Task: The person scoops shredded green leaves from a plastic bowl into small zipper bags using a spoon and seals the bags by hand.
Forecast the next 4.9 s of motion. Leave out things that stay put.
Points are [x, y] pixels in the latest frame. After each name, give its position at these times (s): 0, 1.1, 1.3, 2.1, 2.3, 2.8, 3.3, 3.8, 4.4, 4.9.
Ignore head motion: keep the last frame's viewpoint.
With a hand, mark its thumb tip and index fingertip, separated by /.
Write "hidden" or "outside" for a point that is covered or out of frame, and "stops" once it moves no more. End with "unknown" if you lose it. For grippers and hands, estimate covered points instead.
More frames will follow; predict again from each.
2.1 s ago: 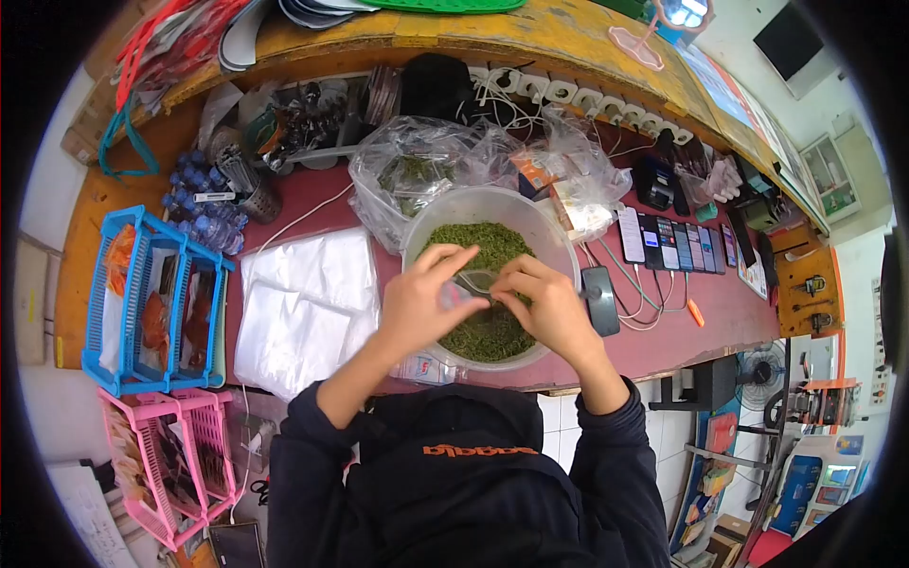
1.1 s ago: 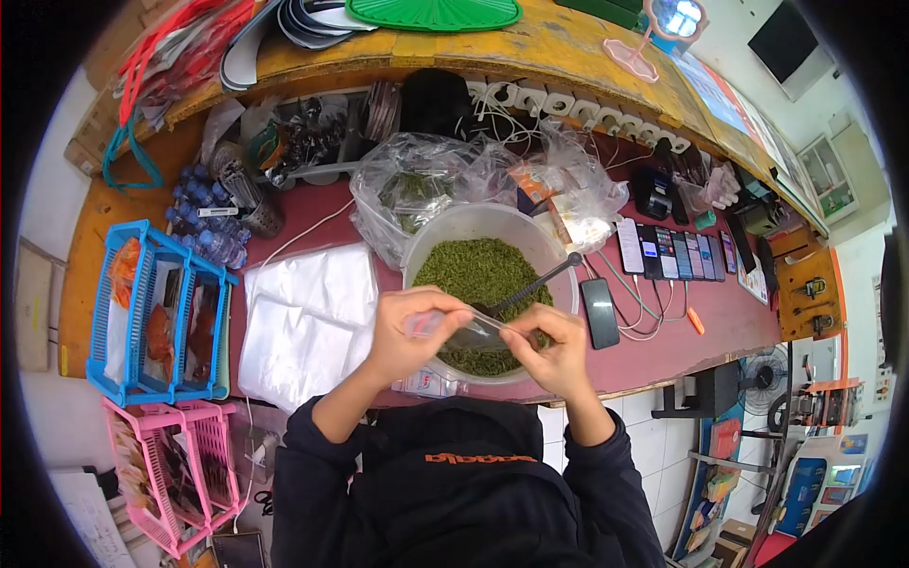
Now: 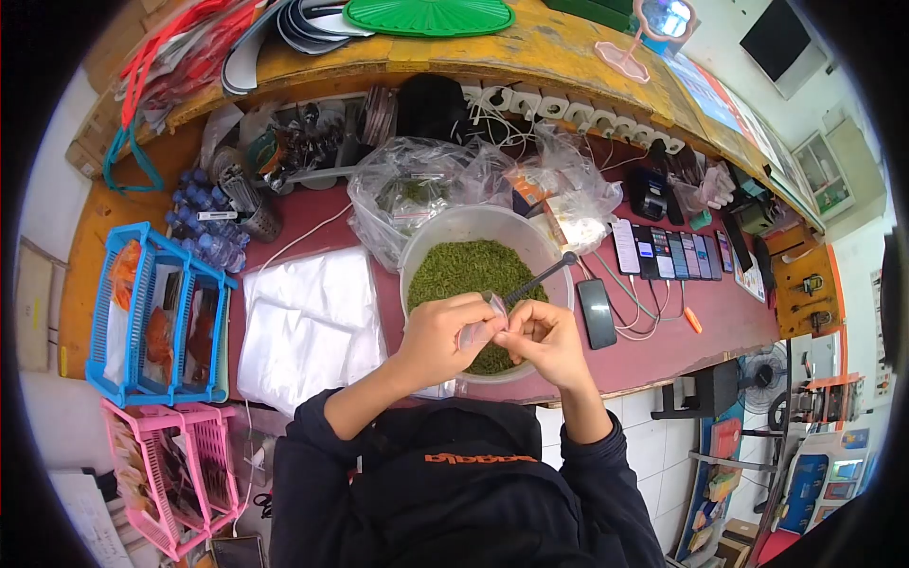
black long-handled spoon: [528, 287] [528, 287] [528, 287] [503, 312] [530, 308] [544, 294] [547, 290] stops
small clear zipper bag: [491, 315] [489, 321] [480, 313] [419, 276] [431, 273] [478, 288] [479, 292] [485, 308] [416, 219] hidden
left hand: [495, 325]/[492, 322] [472, 336]/[473, 300] [494, 339]/[497, 295] [435, 300]/[418, 237] [447, 297]/[432, 236] [489, 311]/[478, 256] [492, 309]/[469, 259] [470, 296]/[468, 294] [393, 189]/[394, 188] [486, 296]/[502, 280]
right hand: [498, 330]/[511, 335] [522, 335]/[515, 315] [503, 313]/[500, 295] [505, 321]/[503, 309] [528, 313]/[530, 304] [539, 301]/[540, 289] [495, 309]/[495, 293] [508, 309]/[510, 311] [548, 313]/[551, 315] [513, 296]/[514, 289]

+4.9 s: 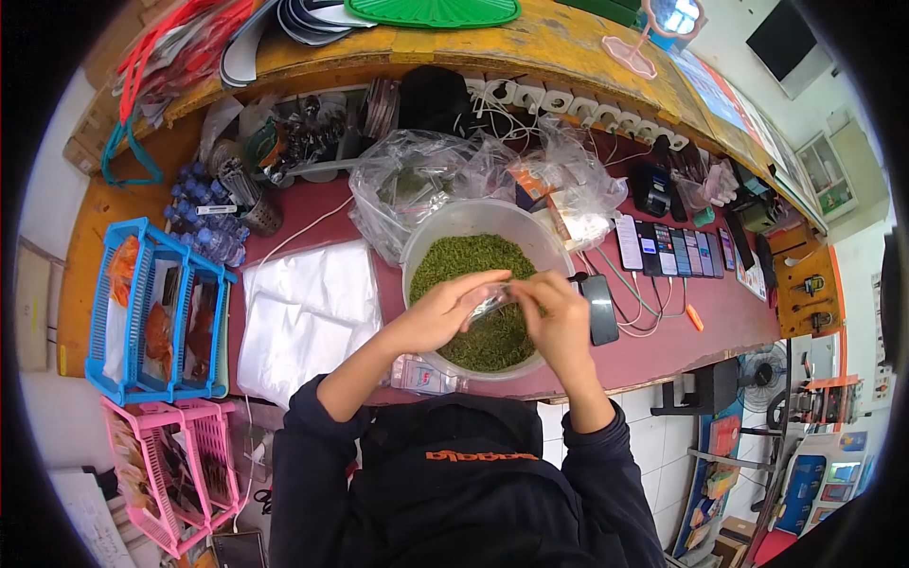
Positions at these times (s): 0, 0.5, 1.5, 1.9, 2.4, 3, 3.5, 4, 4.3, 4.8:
black long-handled spoon: [572, 278] [572, 278] [520, 293] [516, 328] [570, 301] hidden hidden [528, 304] stops
small clear zipper bag: [490, 301] [496, 329] [444, 282] [428, 269] [473, 290] [483, 296] [491, 309] [458, 272] hidden hidden
left hand: [490, 293]/[507, 276] [498, 335]/[486, 333] [453, 302]/[446, 248] [443, 296]/[424, 233] [481, 316]/[471, 263] [497, 316]/[481, 258] [473, 299]/[478, 294] [429, 239]/[432, 235] [447, 185]/[442, 158] [513, 330]/[496, 324]
right hand: [518, 294]/[519, 287] [498, 328]/[509, 341] [508, 293]/[503, 285] [492, 338]/[494, 335] [549, 302]/[551, 293] [502, 307]/[506, 297] [511, 312]/[513, 309] [560, 316]/[563, 319] [529, 303]/[531, 290] [498, 322]/[523, 330]

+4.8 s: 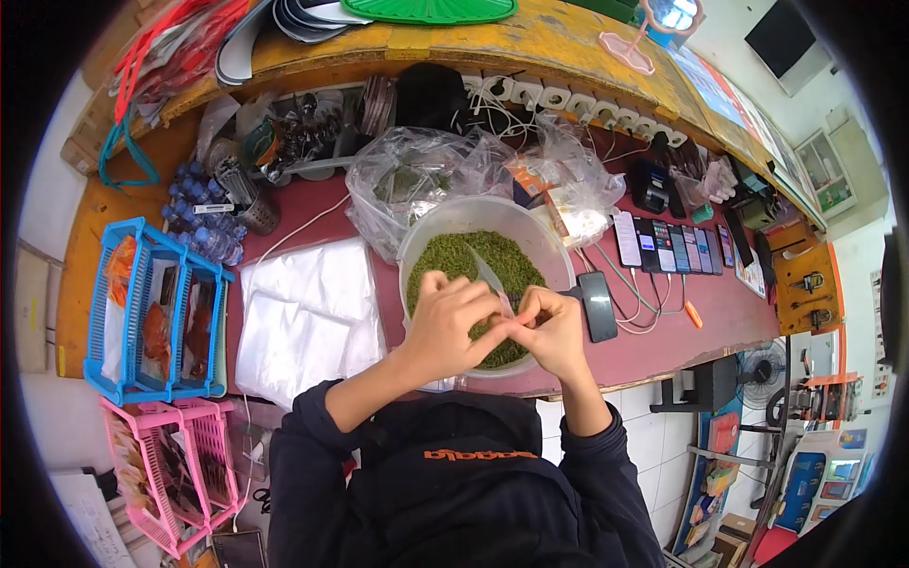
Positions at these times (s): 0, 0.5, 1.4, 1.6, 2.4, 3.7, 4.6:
black long-handled spoon: [562, 294] [562, 294] [562, 294] [562, 294] hidden [513, 306] [576, 334]
small clear zipper bag: [490, 284] [486, 309] [457, 315] [462, 300] [462, 287] [419, 253] [484, 284]
left hand: [510, 327]/[493, 320] [496, 315]/[471, 301] [447, 293]/[444, 261] [465, 315]/[466, 264] [464, 306]/[459, 255] [437, 286]/[414, 220] [495, 309]/[474, 256]
right hand: [495, 319]/[520, 327] [508, 321]/[528, 331] [476, 314]/[470, 292] [482, 303]/[479, 293] [496, 296]/[496, 282] [505, 311]/[507, 305] [504, 304]/[507, 287]

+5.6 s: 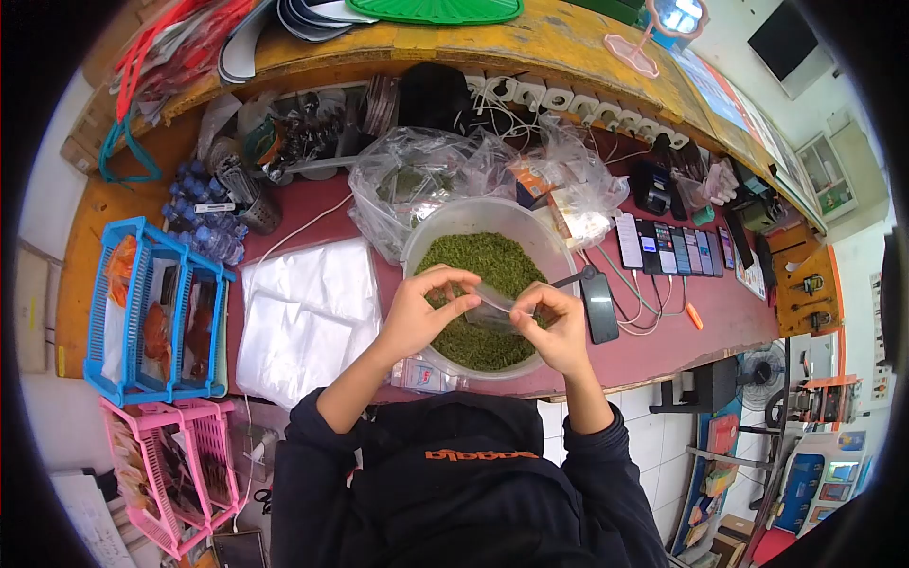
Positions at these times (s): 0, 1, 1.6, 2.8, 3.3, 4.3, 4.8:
small clear zipper bag: [491, 307] [412, 174] hidden hidden hidden hidden hidden
bunch of empty zipper bags: hidden hidden [444, 384] [460, 389] [460, 413] [489, 348] [473, 325]
left hand: [478, 303]/[478, 287] [392, 149]/[388, 148] [443, 400]/[443, 364] [455, 400]/[452, 357] [469, 387]/[490, 396] [486, 355]/[507, 336] [507, 299]/[525, 293]
right hand: [511, 314]/[516, 316] [548, 333]/[547, 331] [516, 361]/[505, 362] [475, 377]/[480, 367] [460, 444]/[461, 431] [503, 336]/[510, 317] [511, 309]/[521, 303]

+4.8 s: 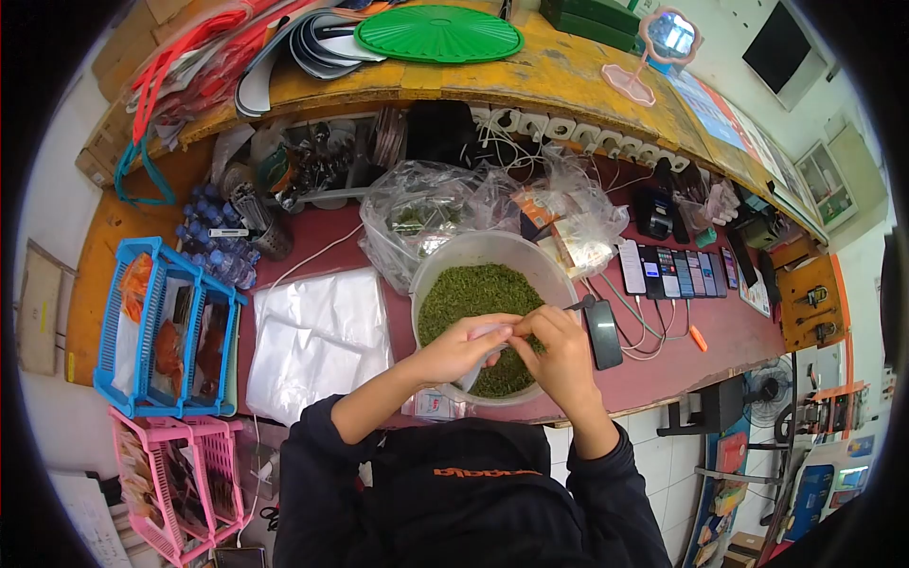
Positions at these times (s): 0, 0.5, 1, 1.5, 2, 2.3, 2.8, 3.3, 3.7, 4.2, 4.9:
black long-handled spoon: [570, 308] [570, 308] [570, 308] [570, 308] [533, 323] [526, 292] [466, 317] [580, 343] [538, 359] [553, 322] [581, 326]
bunch of empty zipper bags: [477, 354] [467, 355] [470, 353] [459, 343] [430, 324] [396, 328] [373, 327] [375, 322] [414, 328] [433, 323] [450, 321]
small clear zipper bag: hidden hidden [503, 339] [497, 349] [464, 308] [438, 308] [414, 305] [411, 303] [449, 314] [463, 313] [459, 295]
left hand: [510, 329]/[527, 324] [498, 326]/[518, 313] [505, 351]/[493, 355] [483, 348]/[478, 327] [466, 321]/[461, 289] [437, 325]/[429, 283] [421, 320]/[405, 278] [418, 322]/[401, 279] [451, 330]/[441, 285] [464, 332]/[453, 291] [472, 315]/[459, 300]
right hand: [513, 339]/[522, 333] [509, 331]/[507, 325] [505, 358]/[514, 362] [524, 351]/[535, 346] [517, 339]/[509, 330] [528, 295]/[530, 298] [472, 313]/[462, 316] [550, 358]/[553, 360] [514, 369]/[511, 367] [539, 328]/[537, 316] [560, 319]/[558, 315]

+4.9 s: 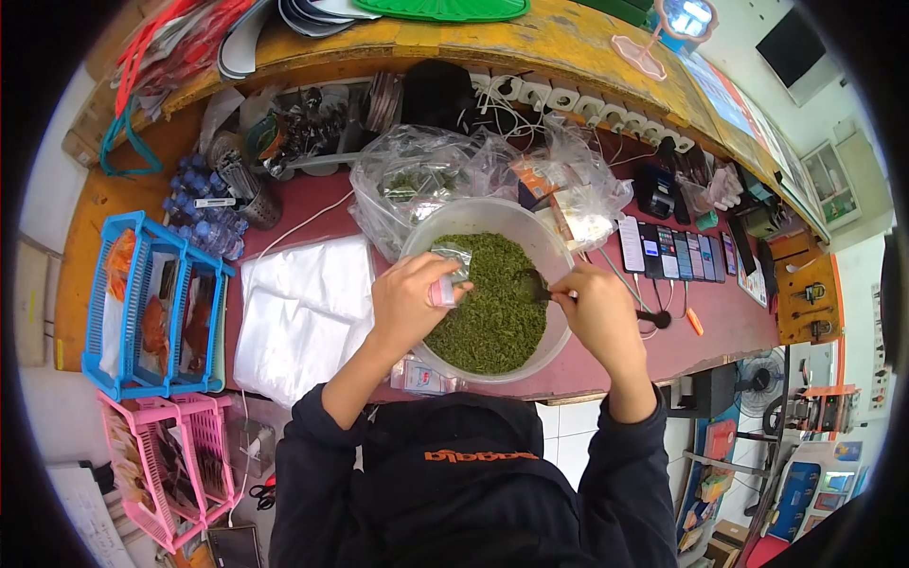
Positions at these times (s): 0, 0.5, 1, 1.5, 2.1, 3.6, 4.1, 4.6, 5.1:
black long-handled spoon: [582, 302] [557, 293] [528, 283] [528, 283] [528, 283] [528, 283] [528, 283] [528, 283] [519, 301]
bunch of empty zipper bags: [442, 293] [444, 277] [445, 263] [432, 281] [448, 311] [428, 298] [479, 335] [470, 316] [406, 290]
small clear zipper bag: [452, 264] [449, 283] [484, 269] [485, 285] hidden hidden hidden hidden hidden
small clear zipper bag: hidden hidden hidden hidden hidden [497, 285] [497, 314] [501, 308] [442, 274]
left hand: [465, 286]/[452, 270] [445, 266]/[439, 256] [478, 278]/[463, 272] [476, 292]/[473, 277] [489, 310]/[491, 304] [466, 269]/[473, 272] [490, 327]/[485, 327] [499, 332]/[501, 285] [444, 300]/[441, 246]
right hand: [560, 294]/[558, 290] [465, 269]/[472, 258] [506, 283]/[510, 267] [505, 297]/[506, 299] [495, 314]/[502, 318] [541, 278]/[545, 276] [498, 313]/[506, 325] [520, 325]/[519, 313] [527, 287]/[522, 279]

